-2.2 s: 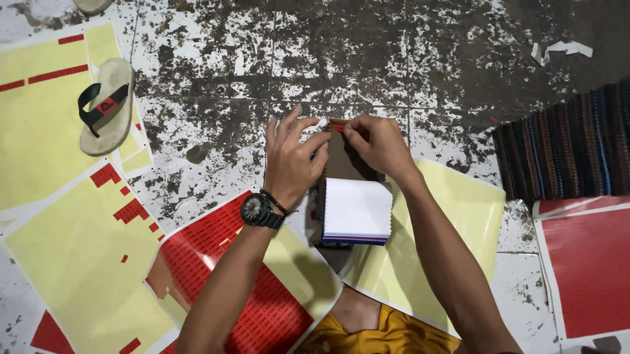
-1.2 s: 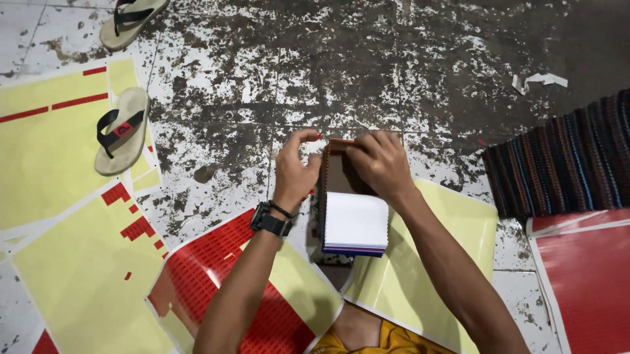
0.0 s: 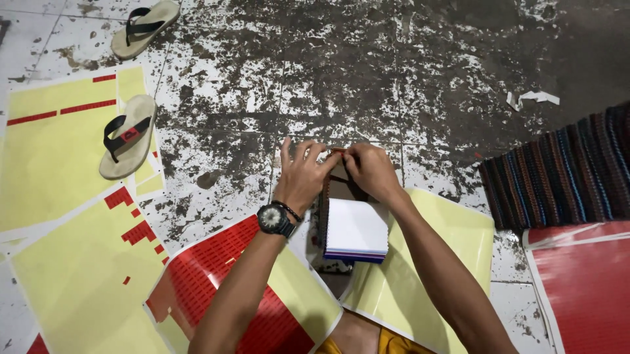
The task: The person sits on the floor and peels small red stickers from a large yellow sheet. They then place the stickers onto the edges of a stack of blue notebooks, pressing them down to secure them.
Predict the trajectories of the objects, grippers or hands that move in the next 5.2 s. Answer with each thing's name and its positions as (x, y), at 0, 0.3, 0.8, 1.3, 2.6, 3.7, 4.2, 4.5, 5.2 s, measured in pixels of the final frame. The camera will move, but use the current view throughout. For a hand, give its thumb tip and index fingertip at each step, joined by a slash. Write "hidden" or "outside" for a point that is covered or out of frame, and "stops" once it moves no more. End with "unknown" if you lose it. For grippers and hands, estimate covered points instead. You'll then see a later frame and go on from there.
left hand: (320, 160)/(336, 156) (333, 159)/(335, 159) (308, 159)/(322, 145) (325, 162)/(336, 146) (311, 157)/(327, 144) (316, 161)/(329, 159) (326, 159)/(337, 161) (311, 160)/(325, 149) (340, 139)/(347, 140)
right hand: (345, 161)/(345, 160) (354, 158)/(351, 144) (352, 155)/(353, 155) (346, 172)/(344, 168) (361, 155)/(358, 155) (346, 163)/(344, 162) (355, 160)/(356, 145) (357, 156)/(361, 161) (342, 176)/(339, 174)

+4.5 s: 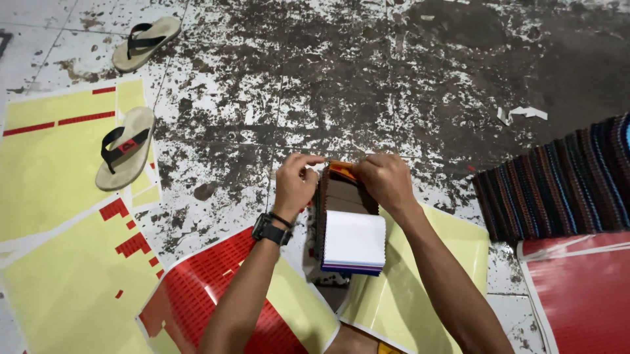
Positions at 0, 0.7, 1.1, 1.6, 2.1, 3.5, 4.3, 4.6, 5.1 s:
small red sticker: hidden (333, 186) (338, 173) (337, 166) hidden hidden hidden hidden hidden
left hand: (310, 173)/(324, 162) (338, 152)/(345, 154) (313, 157)/(318, 152) (318, 171)/(328, 172) (321, 174)/(331, 172) (321, 170)/(333, 171) (310, 172)/(323, 166) (328, 155)/(337, 150) (317, 151)/(321, 140)
right hand: (355, 169)/(359, 174) (341, 189)/(338, 186) (346, 178)/(344, 177) (339, 177)/(338, 175) (355, 173)/(353, 169) (339, 176)/(341, 176) (354, 175)/(358, 176) (341, 199)/(337, 193) (341, 195)/(337, 194)

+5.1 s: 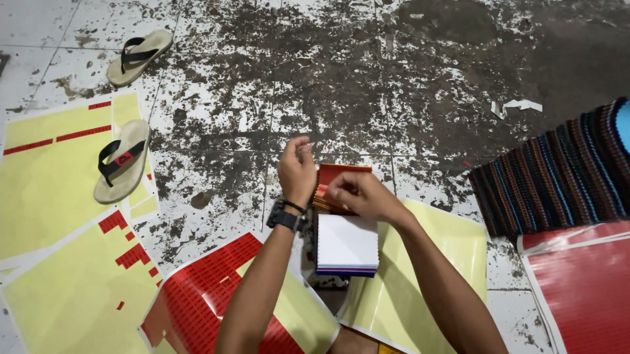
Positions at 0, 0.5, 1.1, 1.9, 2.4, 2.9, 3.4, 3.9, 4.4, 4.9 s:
yellow backing sheet with a strip of red stickers: (416, 280) (416, 280) (416, 280) (416, 280) (416, 280) (416, 280) (416, 280) (415, 277) (401, 300) (402, 296)
left hand: (307, 152)/(311, 141) (319, 177)/(330, 162) (323, 168)/(323, 158) (319, 163)/(327, 183) (316, 163)/(328, 175) (324, 167)/(330, 176) (336, 200)/(340, 171) (493, 300)/(506, 298) (448, 317)/(457, 292) (462, 310)/(472, 298)
right hand: (332, 195)/(328, 195) (336, 178)/(336, 178) (346, 178)/(346, 168) (342, 212)/(334, 178) (351, 195)/(340, 176) (348, 257)/(341, 254) (351, 282)/(353, 252) (496, 317)/(497, 317) (476, 301)/(477, 294) (469, 301)/(480, 303)

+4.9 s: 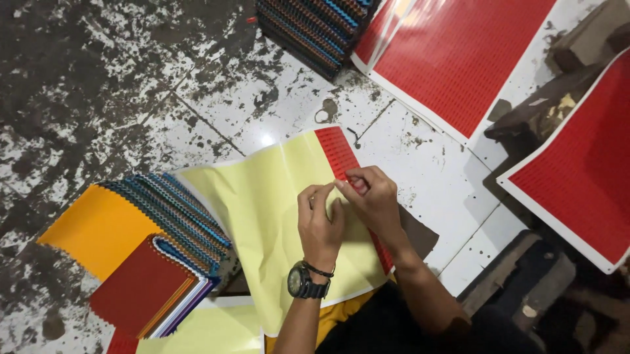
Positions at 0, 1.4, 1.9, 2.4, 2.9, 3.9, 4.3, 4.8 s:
small red sticker: hidden (316, 178) (311, 164) (301, 160) (302, 147) (285, 158) (291, 159) (291, 155)
left hand: (335, 200)/(333, 185) (330, 194)/(316, 174) (332, 189)/(307, 160) (323, 183)/(299, 159) (333, 180)/(308, 151) (278, 183)/(281, 154) stops
right hand: (338, 183)/(348, 174) (335, 176)/(344, 169) (331, 181)/(336, 176) (334, 170)/(342, 164) (342, 191)/(338, 175) (332, 161)/(342, 152) (330, 162)/(339, 155) (312, 234)/(321, 226)

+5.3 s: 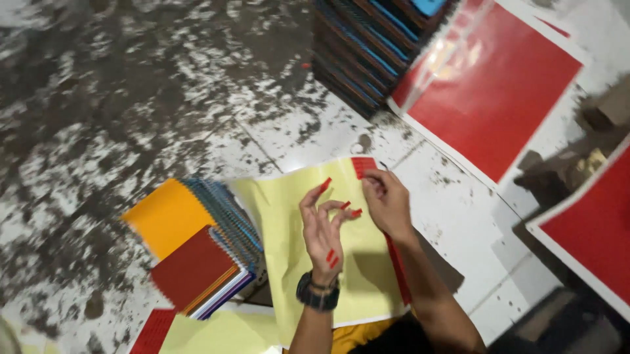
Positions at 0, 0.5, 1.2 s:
small red sticker: (325, 184) (150, 250) hidden
small red sticker: (356, 212) (199, 277) (131, 220)
left hand: (310, 211)/(322, 186) (137, 314)/(200, 273) (116, 259)/(115, 243)
right hand: (364, 182)/(364, 173) (220, 268)/(215, 263) (138, 219)/(140, 217)

